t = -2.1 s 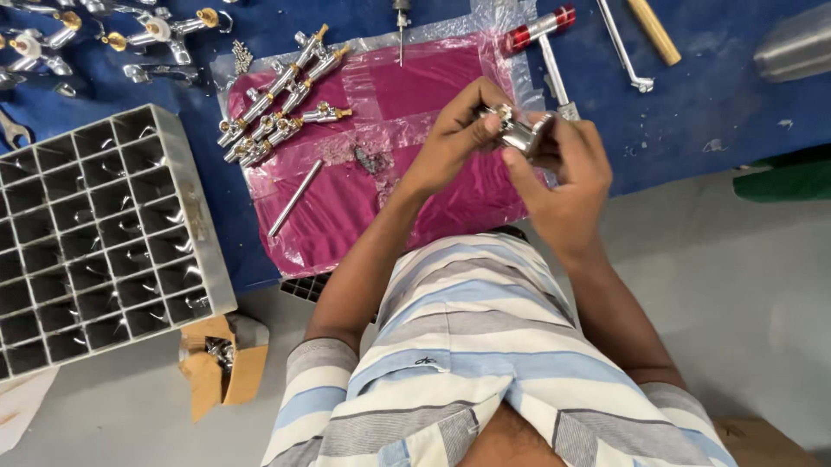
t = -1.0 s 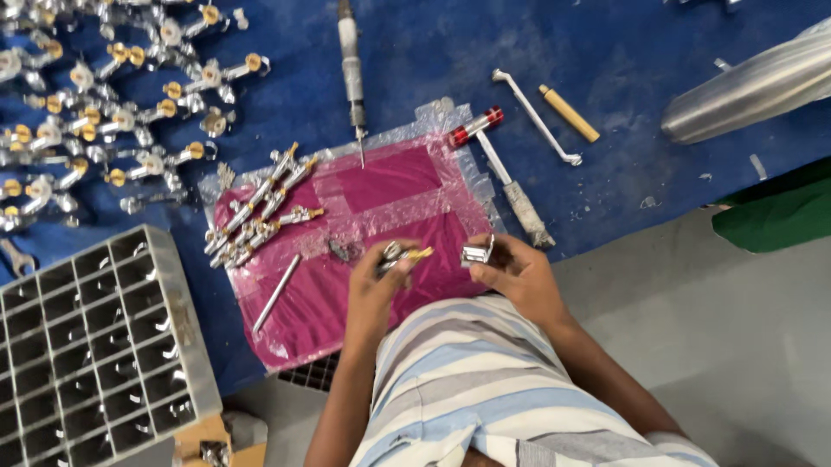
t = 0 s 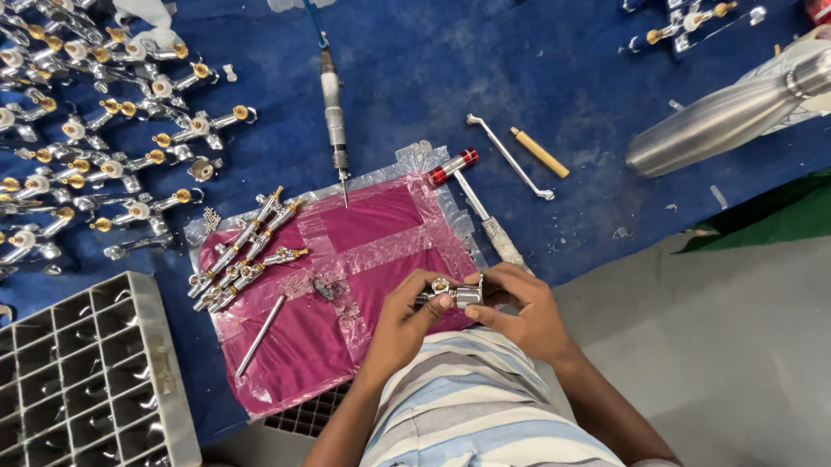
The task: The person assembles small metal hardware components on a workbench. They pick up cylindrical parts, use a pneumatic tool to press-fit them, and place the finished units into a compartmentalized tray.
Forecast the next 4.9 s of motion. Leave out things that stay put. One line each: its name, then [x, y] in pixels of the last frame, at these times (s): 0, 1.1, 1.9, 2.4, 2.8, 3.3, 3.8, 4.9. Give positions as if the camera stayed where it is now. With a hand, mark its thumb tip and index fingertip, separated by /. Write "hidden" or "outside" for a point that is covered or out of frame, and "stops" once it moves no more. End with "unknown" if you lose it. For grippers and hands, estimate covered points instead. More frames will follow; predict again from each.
chrome valve body with brass stem: [439, 291] [388, 295] [447, 316] [446, 328] [393, 337] [366, 347] [388, 274] [402, 239]
chrome lever tap handle: [469, 294] [434, 290] [481, 312] [477, 322] [420, 332] [392, 342] [386, 300] [417, 255]
left hand: [451, 298]/[452, 289] [410, 303]/[403, 286] [465, 324]/[460, 308] [464, 335]/[455, 323] [409, 339]/[406, 326] [373, 351]/[377, 336] [379, 252]/[383, 268] [408, 256]/[393, 240]
right hand: [469, 311]/[469, 279] [431, 310]/[428, 272] [484, 332]/[477, 298] [479, 344]/[473, 309] [422, 352]/[412, 318] [389, 363]/[385, 330] [380, 334]/[376, 314] [412, 280]/[418, 252]

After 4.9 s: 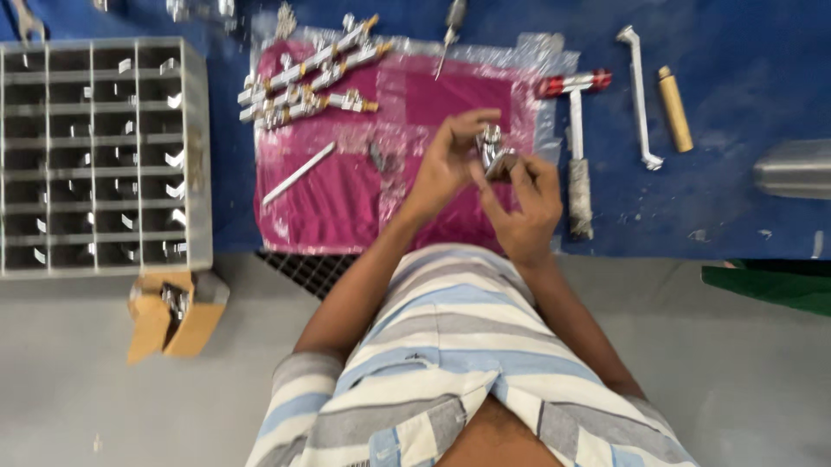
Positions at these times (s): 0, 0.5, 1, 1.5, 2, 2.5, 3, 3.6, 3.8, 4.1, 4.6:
chrome valve body with brass stem: [490, 137] [490, 132] [480, 132] [490, 132] [505, 142] [498, 132] [430, 52] [421, 59] [411, 98] [438, 154] hidden
chrome lever tap handle: [499, 162] [496, 149] [489, 150] [497, 146] [508, 155] [508, 160] [436, 72] [414, 76] [400, 114] [433, 175] [416, 168]
red-headed mallet: [576, 149] [575, 138] [806, 124] [709, 153] [546, 184] [564, 186] [527, 96] [553, 156] stops
pneumatic screwdriver: [454, 18] [454, 18] [454, 18] [454, 18] [454, 18] [454, 18] [454, 18] outside outside outside outside
left hand: [488, 158]/[480, 134] [498, 161]/[499, 126] [498, 164]/[494, 131] [506, 162]/[500, 125] [511, 164]/[496, 111] [499, 162]/[504, 135] [443, 84]/[430, 42] [421, 76]/[426, 52] [408, 116]/[419, 94] [434, 176]/[437, 143] [417, 171]/[431, 159]
right hand: [480, 185]/[503, 159] [562, 165]/[585, 141] [792, 124]/[769, 108] [703, 152]/[664, 164] [554, 186]/[544, 203] [555, 186]/[553, 208] [524, 80]/[538, 59] outside [446, 29]/[449, 9] [432, 157]/[428, 129] [439, 131]/[441, 108]

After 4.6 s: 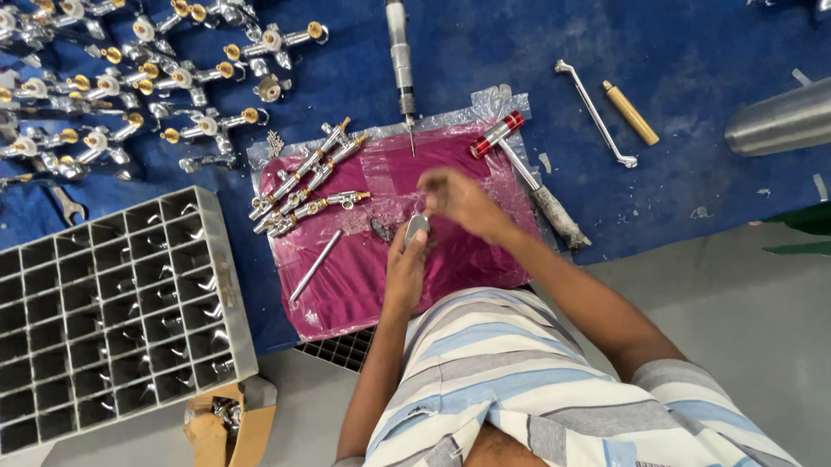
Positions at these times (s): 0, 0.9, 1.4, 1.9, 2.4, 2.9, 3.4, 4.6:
chrome lever tap handle: [417, 230] [424, 271] [487, 265] [516, 266] [530, 268] [537, 275] [486, 259] [525, 168]
pneumatic screwdriver: [401, 62] [511, 136] [527, 294] [474, 296] [470, 284] [502, 271] [505, 291] [424, 55]
left hand: [418, 233]/[428, 218] [407, 249]/[427, 260] [477, 237]/[494, 252] [503, 238]/[518, 254] [516, 241]/[533, 258] [523, 245]/[537, 263] [467, 234]/[487, 246] [496, 169]/[484, 149]
right hand: [427, 195]/[423, 174] [530, 97]/[507, 99] [573, 258]/[574, 259] [529, 266]/[537, 260] [520, 265]/[529, 261] [527, 258]/[538, 257] [508, 281]/[515, 279] [517, 175]/[519, 161]

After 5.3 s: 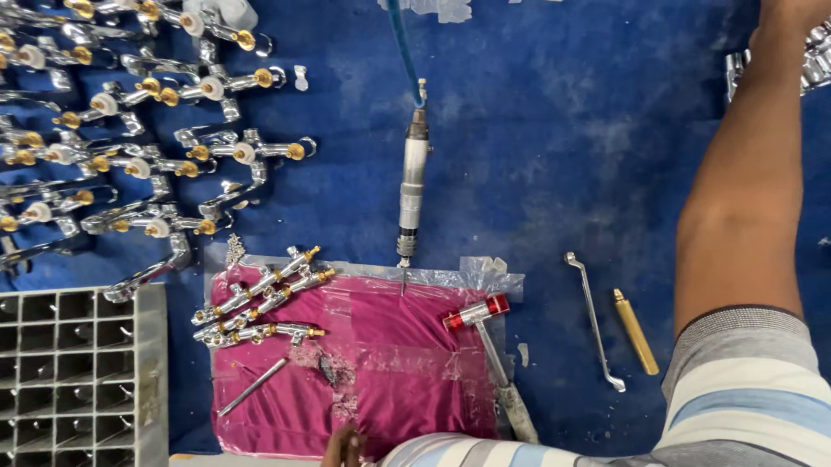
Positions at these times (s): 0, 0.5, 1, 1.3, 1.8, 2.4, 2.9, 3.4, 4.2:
chrome valve body with brass stem: [297, 332] [297, 332] [302, 314] [235, 438] outside [269, 450] [342, 462] outside outside
chrome lever tap handle: hidden hidden hidden hidden hidden [356, 330] [448, 369] [410, 395] [386, 387]
left hand: [364, 420]/[358, 405] [363, 419]/[359, 413] [312, 390]/[292, 366] [272, 416]/[244, 376] [256, 456]/[252, 434] [307, 418]/[300, 402] [385, 429]/[374, 406] outside [355, 455]/[338, 451]

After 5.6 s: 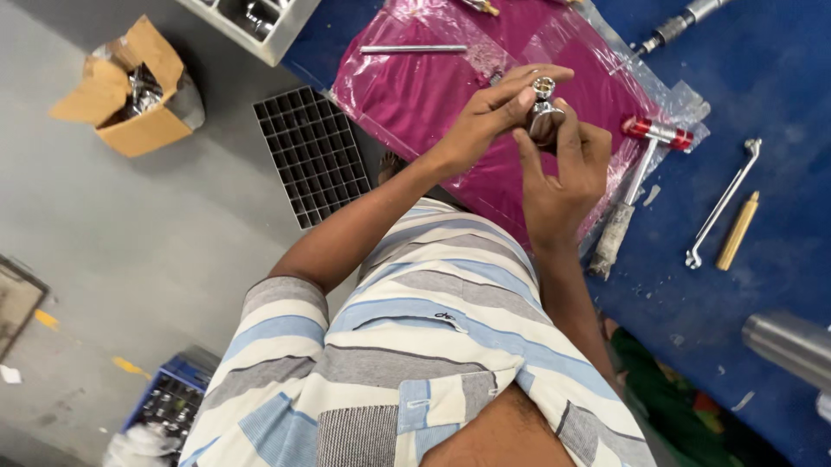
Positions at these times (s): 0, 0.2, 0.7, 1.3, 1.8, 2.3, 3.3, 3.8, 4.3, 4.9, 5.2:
pneumatic screwdriver: [688, 16] [688, 16] [688, 16] [688, 16] outside [741, 87] [632, 204] [636, 197] [639, 241] [617, 231] [625, 231]
chrome valve body with brass stem: [543, 90] [546, 92] [568, 119] [550, 112] [505, 119] hidden hidden hidden hidden hidden hidden
chrome lever tap handle: [545, 122] [549, 119] [572, 138] [547, 129] [501, 139] [495, 148] [526, 183] [531, 179] [533, 207] stops
left hand: [529, 95]/[564, 74] [540, 133]/[562, 82] [565, 160]/[583, 113] [546, 140]/[562, 111] [509, 108]/[519, 135] [497, 114]/[521, 130] [540, 151]/[545, 177] [542, 154]/[545, 173] [544, 176]/[546, 196] stops
right hand: [518, 136]/[560, 103] [522, 131]/[562, 95] [649, 131]/[705, 101] [563, 173]/[563, 133] outside [817, 67]/[788, 64] [635, 174]/[637, 187] [633, 176]/[647, 175] [609, 214]/[624, 216] [592, 199]/[605, 203] [597, 198]/[602, 196]

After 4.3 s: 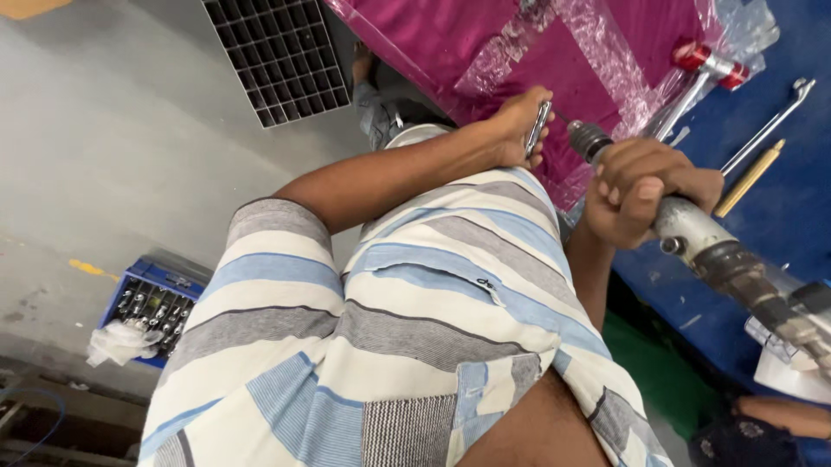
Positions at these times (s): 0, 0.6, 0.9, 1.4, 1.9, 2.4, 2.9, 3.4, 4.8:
pneumatic screwdriver: [669, 211] [645, 194] [645, 185] [634, 123] [635, 121] outside outside stops
chrome valve body with brass stem: hidden hidden hidden hidden hidden outside [558, 16] [609, 112] outside
chrome lever tap handle: [536, 130] [537, 133] [540, 131] [535, 108] [541, 104] outside [599, 23] [624, 136] hidden
left hand: [554, 93]/[553, 118] [552, 97]/[550, 124] [553, 90]/[553, 118] [558, 69]/[556, 95] [557, 72]/[554, 93] outside [565, 44]/[566, 13] [607, 124]/[627, 107] [488, 118]/[494, 103]
right hand: [644, 177]/[658, 181] [627, 157]/[639, 161] [625, 145]/[630, 142] [627, 81]/[630, 89] [631, 74]/[642, 86] outside [593, 23]/[584, 4] [615, 137]/[624, 126] outside

